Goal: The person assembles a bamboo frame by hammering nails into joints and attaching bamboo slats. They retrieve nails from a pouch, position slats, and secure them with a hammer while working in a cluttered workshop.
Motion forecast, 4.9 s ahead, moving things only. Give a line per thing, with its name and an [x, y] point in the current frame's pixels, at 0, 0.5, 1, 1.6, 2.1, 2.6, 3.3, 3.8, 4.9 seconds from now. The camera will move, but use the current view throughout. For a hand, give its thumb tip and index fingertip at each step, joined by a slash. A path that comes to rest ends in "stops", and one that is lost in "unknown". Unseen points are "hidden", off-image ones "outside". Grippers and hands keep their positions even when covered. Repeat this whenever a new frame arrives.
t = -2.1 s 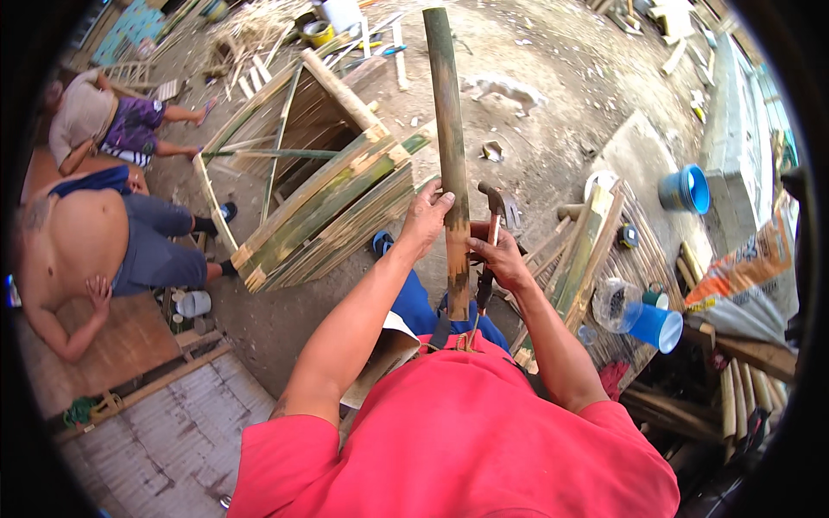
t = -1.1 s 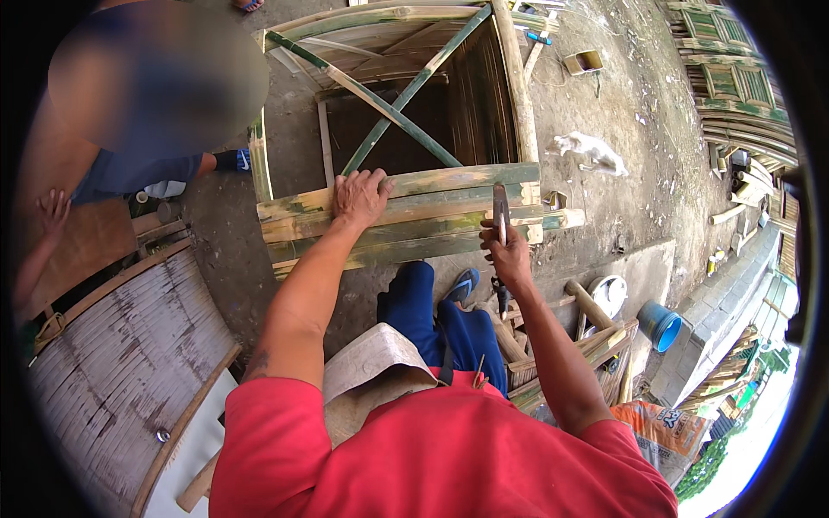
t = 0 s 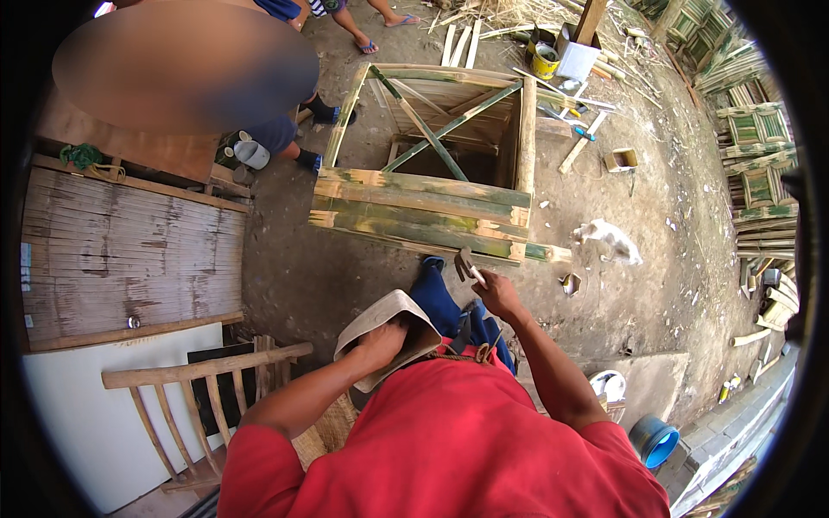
claw hammer: [479, 278] [509, 291] [551, 254] [543, 210] [539, 222] [512, 240] [462, 241] [432, 235] [337, 173]
left hand: [400, 334]/[403, 324] [422, 350]/[425, 345] [519, 192]/[517, 190] [519, 199]/[517, 194] [510, 195]/[516, 185] [433, 326]/[443, 330] [392, 339]/[394, 332] [394, 323]/[404, 317] [330, 178]/[327, 176]
right hand: [473, 286]/[476, 276] [498, 297]/[501, 290] [544, 264]/[548, 263] [543, 226]/[547, 226] [543, 233]/[547, 233] [512, 253]/[516, 260] [462, 254]/[472, 258] [434, 246]/[446, 251] [343, 187]/[351, 184]

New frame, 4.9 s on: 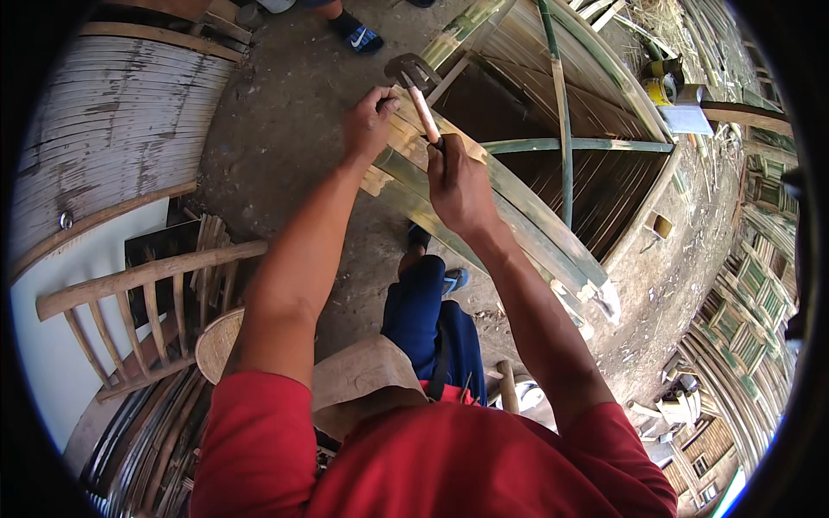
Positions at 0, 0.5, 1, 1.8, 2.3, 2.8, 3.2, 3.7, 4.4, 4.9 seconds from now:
claw hammer: [429, 124] [444, 135] [435, 113] [433, 123] [500, 346] [442, 429] [420, 419] [446, 447] [512, 383] [542, 321]
green bamboo slat with pale ends: hidden hidden hidden hidden hidden [470, 457] [470, 457] [500, 439] [565, 290] [540, 182]
left hand: [395, 101]/[390, 93] [423, 118]/[377, 88] [422, 120]/[378, 90] [420, 123]/[379, 95] [511, 248]/[518, 224] [454, 434]/[462, 424] [450, 434]/[456, 423] [478, 432]/[482, 420] [552, 294]/[553, 268] [535, 163]/[525, 152]
right hand: [431, 157]/[443, 155] [440, 153]/[450, 153] [432, 153]/[441, 142] [439, 153]/[454, 154] [491, 353]/[489, 343] [442, 427]/[442, 425] [414, 417]/[423, 423] [455, 443]/[456, 437] [514, 374]/[513, 361] [541, 303]/[539, 295]

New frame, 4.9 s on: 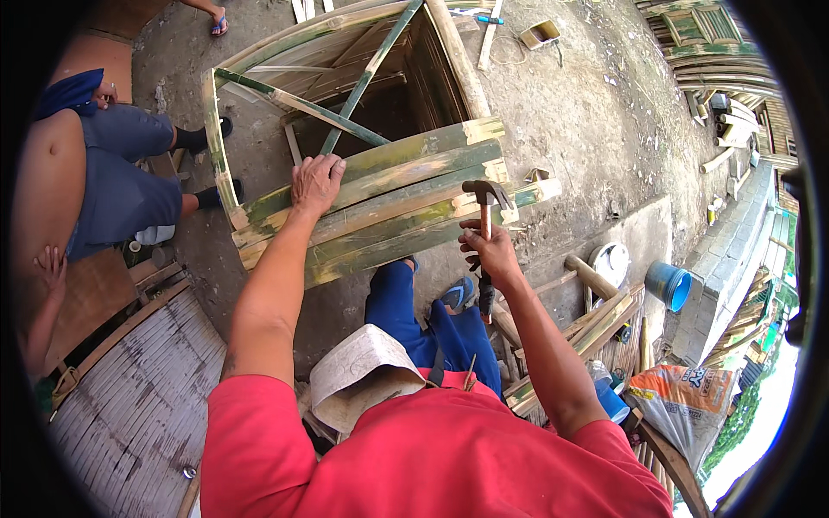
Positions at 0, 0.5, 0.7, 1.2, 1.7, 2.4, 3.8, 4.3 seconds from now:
claw hammer: [486, 240] [510, 146] [510, 139] [505, 143] [502, 212] [532, 222] [546, 154] [527, 152]
left hand: [344, 163]/[336, 163] [377, 156]/[368, 151] [378, 159]/[368, 153] [375, 163]/[369, 150] [438, 342]/[435, 332] [504, 325]/[505, 321] [479, 124]/[472, 122] [479, 127]/[472, 123]
right hand: [466, 231]/[462, 225] [496, 134]/[506, 129] [494, 129]/[503, 128] [492, 134]/[499, 129] [490, 216]/[486, 206] [517, 224]/[515, 222] [552, 175]/[551, 178] [534, 172]/[536, 172]

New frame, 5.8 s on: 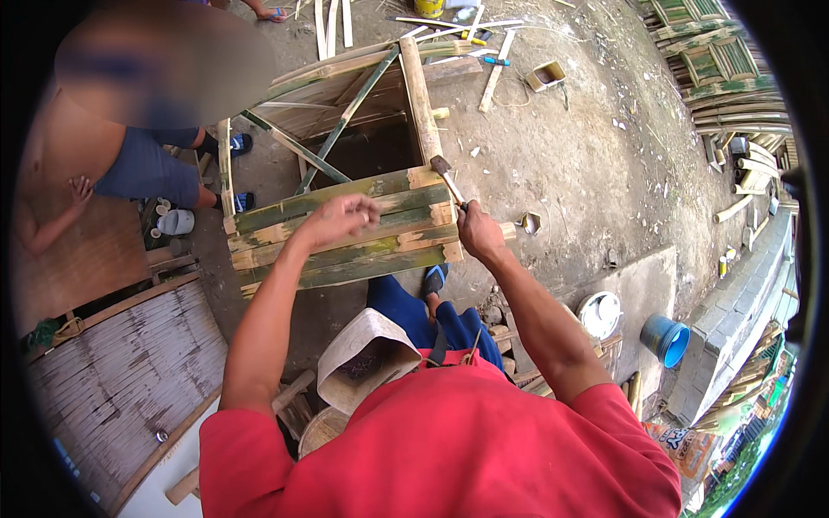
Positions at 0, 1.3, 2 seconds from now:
claw hammer: [457, 197] [365, 249] [274, 226]
left hand: [368, 224]/[379, 214] [355, 375]/[355, 367] [230, 227]/[230, 226]
right hand: [460, 210]/[470, 213] [370, 265]/[386, 259] [282, 237]/[293, 232]

